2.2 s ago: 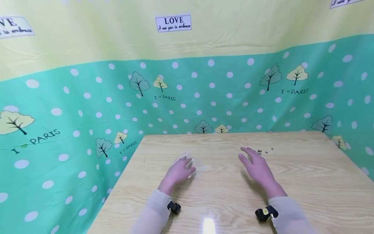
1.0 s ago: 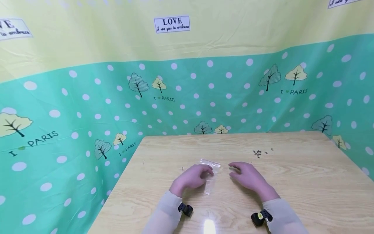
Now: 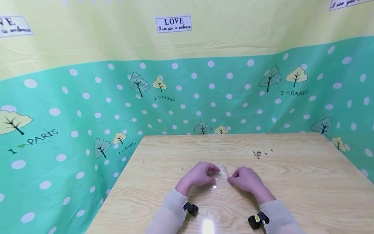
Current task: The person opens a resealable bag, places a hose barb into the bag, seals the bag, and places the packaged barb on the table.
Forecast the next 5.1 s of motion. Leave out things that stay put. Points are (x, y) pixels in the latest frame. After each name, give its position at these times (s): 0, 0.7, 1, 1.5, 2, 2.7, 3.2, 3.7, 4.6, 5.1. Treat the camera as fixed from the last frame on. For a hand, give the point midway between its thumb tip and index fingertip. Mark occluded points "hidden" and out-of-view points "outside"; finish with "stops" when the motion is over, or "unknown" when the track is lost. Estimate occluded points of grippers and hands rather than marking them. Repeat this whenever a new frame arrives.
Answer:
clear resealable plastic bag: (218, 178) (219, 179) (220, 178) (226, 176) stops
left hand: (216, 178) (213, 179) (217, 175) (225, 173) (223, 175) stops

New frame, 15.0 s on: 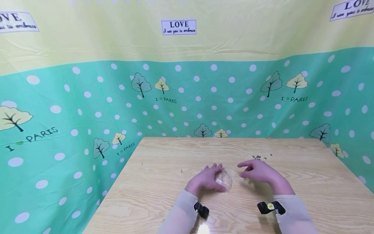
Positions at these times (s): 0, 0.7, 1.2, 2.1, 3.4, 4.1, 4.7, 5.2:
small metal hose barb: (271, 155) (271, 155) (271, 155) (270, 154) (274, 160) (252, 160) (229, 171) (228, 171)
right hand: (238, 172) (255, 167) (271, 163) (271, 157) (277, 159) (252, 162) (229, 172) (228, 172)

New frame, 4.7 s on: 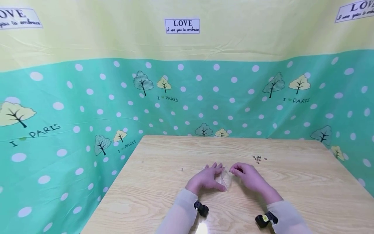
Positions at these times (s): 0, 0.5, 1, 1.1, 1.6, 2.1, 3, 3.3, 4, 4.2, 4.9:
small metal hose barb: (230, 171) (229, 171) (227, 179) (226, 179) (226, 180) (225, 180) (226, 180) (226, 180) (226, 180) (226, 180) hidden
right hand: (230, 172) (228, 172) (228, 172) (229, 172) (234, 169) (255, 167) (269, 163) (270, 162) (265, 160) stops

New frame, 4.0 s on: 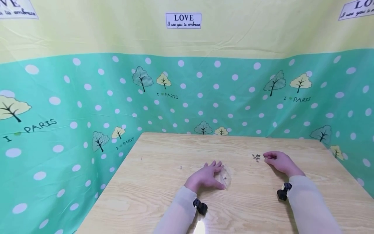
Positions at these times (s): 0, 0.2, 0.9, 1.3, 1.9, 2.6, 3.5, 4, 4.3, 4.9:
small metal hose barb: (265, 157) (265, 157) (265, 158) (265, 158) (265, 158) (266, 159) (266, 160) (267, 160) (264, 160) (256, 156)
right hand: (265, 159) (265, 159) (266, 160) (266, 160) (266, 160) (267, 159) (268, 160) (268, 161) (265, 160) (256, 157)

